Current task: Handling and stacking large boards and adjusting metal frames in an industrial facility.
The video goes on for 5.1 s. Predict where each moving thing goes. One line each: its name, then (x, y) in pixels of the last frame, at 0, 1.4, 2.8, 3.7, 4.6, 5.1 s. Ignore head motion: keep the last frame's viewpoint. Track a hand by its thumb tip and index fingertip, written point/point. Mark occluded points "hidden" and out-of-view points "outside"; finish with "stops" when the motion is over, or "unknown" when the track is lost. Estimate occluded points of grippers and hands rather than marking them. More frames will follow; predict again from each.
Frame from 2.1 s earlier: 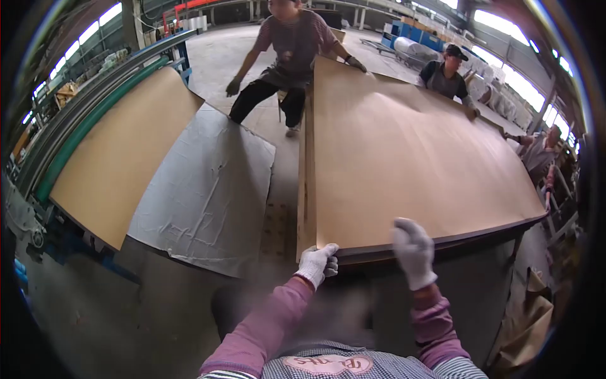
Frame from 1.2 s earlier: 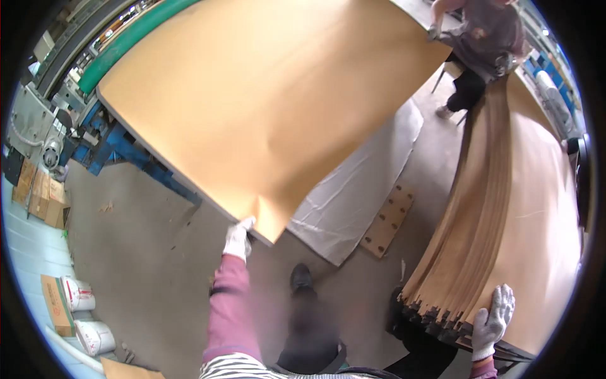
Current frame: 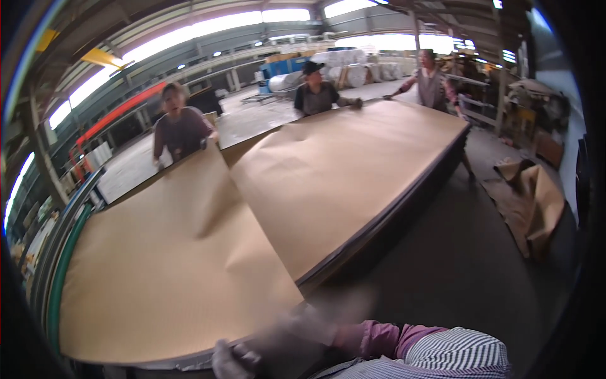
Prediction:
large brown sheet: (166, 270) (233, 238) (184, 242) (285, 200) (307, 202) (284, 202)
left hand: (218, 340)/(229, 346) (226, 334)/(232, 333) (145, 348)/(151, 346) (149, 344)/(149, 344) (282, 300)/(290, 304) (287, 301)/(296, 305)
right hand: (275, 314)/(275, 312) (303, 290)/(300, 297) (245, 306)/(247, 327) (401, 173)/(397, 177) (400, 188)/(411, 190) (277, 286)/(269, 267)

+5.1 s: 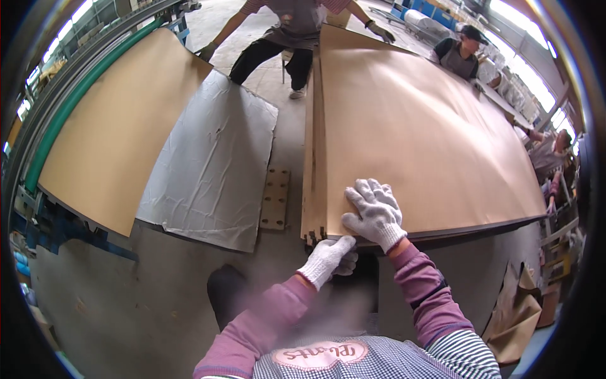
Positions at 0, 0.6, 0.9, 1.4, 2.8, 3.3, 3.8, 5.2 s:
large brown sheet: (426, 142) (540, 185) (540, 185) (540, 185) (540, 185) (540, 185) (540, 185) hidden
large brown sheet: (118, 133) (125, 170) (131, 148) (158, 72) (315, 129) (323, 138) (348, 145) (273, 124)
left hand: (346, 239)/(348, 247) (150, 251)/(146, 260) (176, 249)/(181, 247) (152, 199)/(184, 197) (318, 268)/(323, 268) (218, 242)/(225, 248) (184, 227)/(204, 225) (192, 211)/(200, 212)
right hand: (349, 217)/(355, 191) (362, 216)/(357, 194) (363, 216)/(359, 196) (334, 240)/(339, 212) (368, 272)/(352, 269) (436, 254)/(419, 247) (393, 245)/(377, 264) (328, 233)/(318, 245)

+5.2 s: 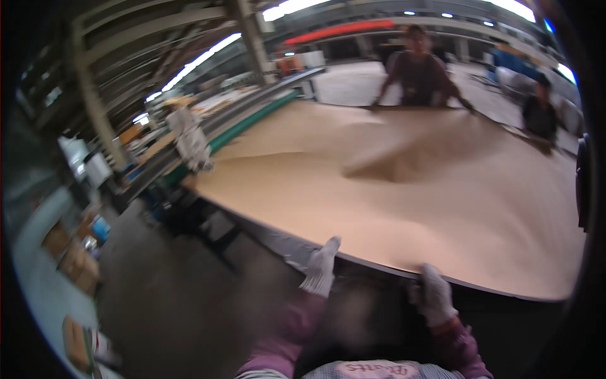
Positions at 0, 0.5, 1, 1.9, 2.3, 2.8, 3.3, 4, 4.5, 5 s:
large brown sheet: (398, 189) (449, 193) (499, 209) (503, 200) (519, 210) stops
large brown sheet: hidden (239, 144) (239, 144) (239, 144) (272, 199) (315, 195) (374, 168) (350, 178) (372, 171) (452, 183)
left hand: (333, 238)/(337, 241) (305, 228)/(311, 229) (439, 261)/(439, 268) (413, 268)/(414, 274) (266, 269)/(254, 278) (300, 268)/(300, 265) (401, 202)/(411, 225) (479, 287)/(478, 297) (348, 243)/(363, 252) (424, 253)/(429, 263)
right hand: (427, 263)/(419, 272) (563, 234)/(560, 237) (542, 261)/(539, 263) (447, 259)/(451, 243) (458, 259)/(461, 243) (446, 259)/(447, 243) (445, 288)/(450, 269) (491, 276)/(475, 270) unknown

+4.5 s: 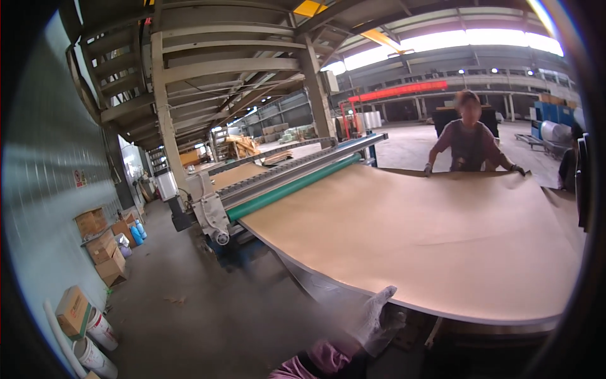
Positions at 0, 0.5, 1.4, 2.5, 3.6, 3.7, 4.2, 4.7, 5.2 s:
large brown sheet: (417, 232) (475, 243) (443, 244) (454, 238) (531, 251) (528, 250) (512, 253) (563, 270) (563, 270)
large brown sheet: hidden hidden hidden hidden (377, 220) (377, 220) (377, 220) (325, 243) (359, 235)
left hand: (389, 289)/(400, 298) (448, 301)/(452, 310) (418, 315)/(417, 311) (328, 260)/(326, 262) (450, 313)/(452, 318) (441, 308)/(442, 312) (459, 331)/(450, 322) (308, 308)/(286, 313) (334, 309)/(335, 312)

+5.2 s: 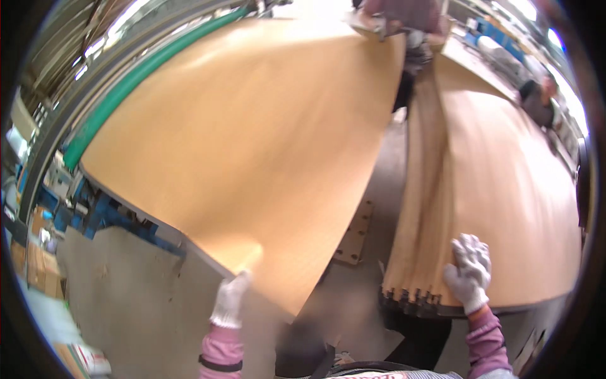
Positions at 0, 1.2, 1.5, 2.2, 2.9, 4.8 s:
left hand: (248, 270)/(252, 266) (319, 283)/(327, 276) (407, 325)/(406, 320) (467, 315)/(465, 318) (352, 284)/(351, 278) (411, 302)/(413, 296)
right hand: (458, 267)/(463, 245) (515, 320)/(510, 318) (542, 314)/(542, 305) (483, 358)/(473, 343) (502, 326)/(476, 333) unknown

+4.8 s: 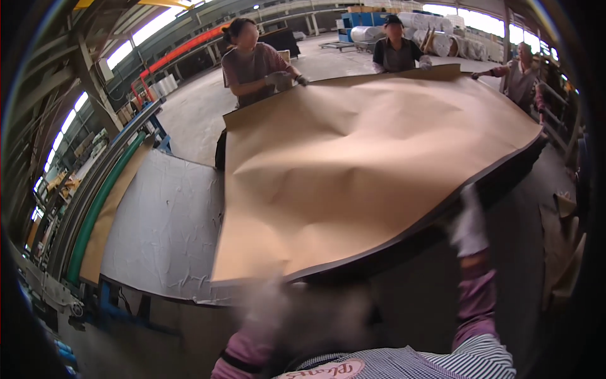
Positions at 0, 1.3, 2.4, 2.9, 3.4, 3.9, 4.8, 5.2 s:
large brown sheet: (360, 166) (415, 137) stops
large brown sheet: (109, 208) (109, 208) (165, 191) (189, 203) (206, 191) (215, 203) (281, 188) (276, 178)
left hand: (279, 271)/(288, 268) (190, 299)/(181, 310) (204, 262)/(222, 270) (226, 288)/(242, 281) (225, 276)/(239, 274) (238, 274)/(250, 273) (208, 272)/(219, 274) (205, 269)/(210, 268)
right hand: (471, 184)/(453, 179) (355, 228)/(352, 220) (301, 259)/(299, 244) (325, 264)/(322, 261) (413, 249)/(390, 243) (347, 248)/(337, 257) (285, 259)/(276, 263) (259, 275)/(254, 274)

